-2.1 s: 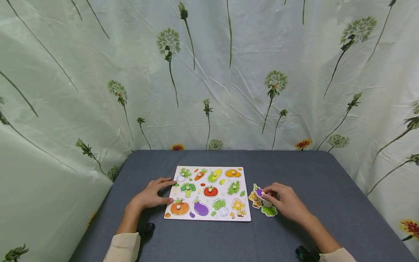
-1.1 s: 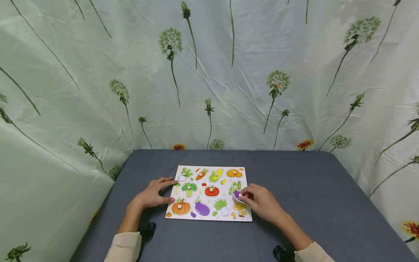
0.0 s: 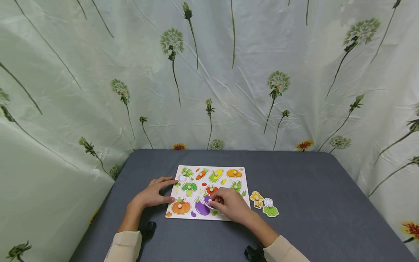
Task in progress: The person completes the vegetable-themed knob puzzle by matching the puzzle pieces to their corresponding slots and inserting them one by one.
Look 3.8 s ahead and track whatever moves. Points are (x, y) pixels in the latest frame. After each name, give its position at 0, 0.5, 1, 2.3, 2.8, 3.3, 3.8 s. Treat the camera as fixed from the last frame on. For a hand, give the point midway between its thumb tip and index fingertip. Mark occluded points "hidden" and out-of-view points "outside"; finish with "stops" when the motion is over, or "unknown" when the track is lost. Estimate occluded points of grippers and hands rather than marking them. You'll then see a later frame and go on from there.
purple eggplant puzzle piece: (209, 201) (202, 207) stops
right hand: (207, 205) (199, 208) (197, 209) (210, 203) (229, 201) (252, 200) (264, 207)

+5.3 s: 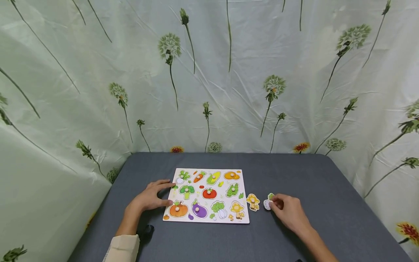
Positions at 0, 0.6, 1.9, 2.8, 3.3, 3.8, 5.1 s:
green and white cabbage puzzle piece: (270, 202) (270, 199) (248, 197) (229, 202) (221, 207) stops
right hand: (269, 204) (269, 201) (247, 200) (227, 205) (219, 210) (217, 212) (223, 209)

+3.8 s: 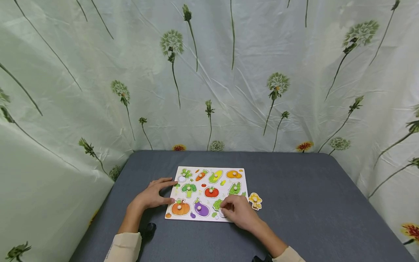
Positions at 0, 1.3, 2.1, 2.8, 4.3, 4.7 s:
right hand: (219, 211) (225, 208) (243, 201) (257, 202) stops

